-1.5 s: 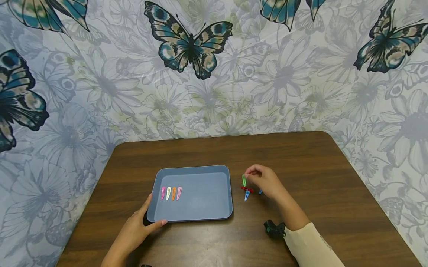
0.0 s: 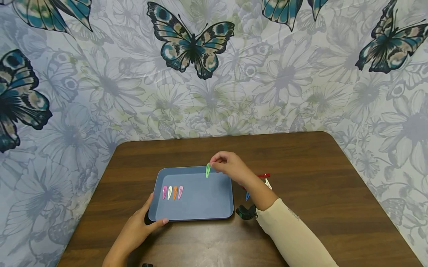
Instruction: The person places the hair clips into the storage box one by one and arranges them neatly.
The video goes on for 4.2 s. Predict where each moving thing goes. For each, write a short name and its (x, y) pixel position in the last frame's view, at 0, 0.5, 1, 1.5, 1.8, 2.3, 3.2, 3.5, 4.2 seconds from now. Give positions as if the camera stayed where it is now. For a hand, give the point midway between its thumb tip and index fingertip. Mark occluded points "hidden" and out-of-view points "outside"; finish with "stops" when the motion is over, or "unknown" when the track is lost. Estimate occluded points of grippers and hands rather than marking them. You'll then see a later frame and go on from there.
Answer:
green hair clip: (208, 171) (197, 172) (191, 174) (189, 175) (188, 179) (187, 185) (186, 192) stops
right hand: (205, 165) (194, 167) (188, 169) (185, 170) (185, 173) (184, 179) (184, 187) stops

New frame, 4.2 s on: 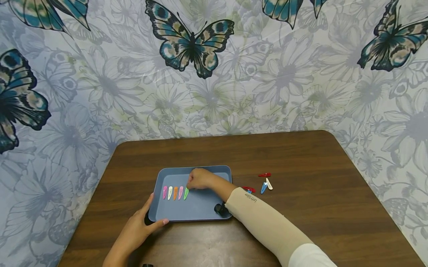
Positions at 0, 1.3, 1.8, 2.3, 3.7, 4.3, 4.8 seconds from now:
right hand: (184, 187) (194, 168) (209, 166) (225, 169) (245, 188) stops

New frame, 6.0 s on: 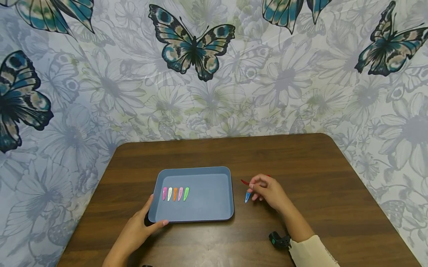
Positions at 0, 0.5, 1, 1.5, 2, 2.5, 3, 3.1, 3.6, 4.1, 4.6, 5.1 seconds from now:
red hair clip: (245, 182) (243, 186) (238, 188) (232, 182) (222, 183) (213, 184) (204, 187) (202, 188) (196, 191) (194, 193) stops
right hand: (245, 185) (241, 184) (233, 183) (228, 176) (219, 179) (209, 178) (200, 182) (198, 183) (193, 187) (191, 189) stops

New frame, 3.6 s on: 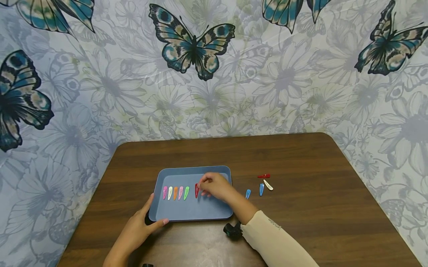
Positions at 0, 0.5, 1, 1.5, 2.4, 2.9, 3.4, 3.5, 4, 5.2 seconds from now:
right hand: (193, 186) (191, 189) (190, 189) (191, 189) (190, 186) (189, 179) (199, 176) (202, 175) (219, 172) (243, 184)

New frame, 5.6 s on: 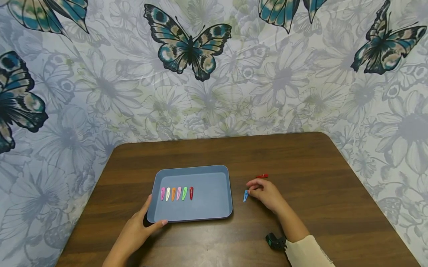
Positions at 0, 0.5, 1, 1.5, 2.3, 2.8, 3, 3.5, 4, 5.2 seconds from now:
blue hair clip: (246, 196) (246, 196) (246, 196) (243, 195) (243, 182) (241, 184) (242, 184) (236, 185) (227, 189) (206, 189)
right hand: (242, 189) (241, 192) (241, 193) (243, 195) (243, 182) (239, 181) (238, 180) (231, 180) (222, 182) (202, 182)

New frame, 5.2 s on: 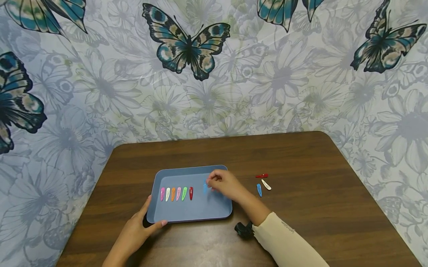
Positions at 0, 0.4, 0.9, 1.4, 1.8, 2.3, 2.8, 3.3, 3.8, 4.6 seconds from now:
blue hair clip: (205, 188) (202, 189) (199, 191) stops
right hand: (201, 182) (198, 183) (195, 185) (194, 188) (193, 188) (194, 189) (195, 189) (195, 187) (195, 179) (209, 173)

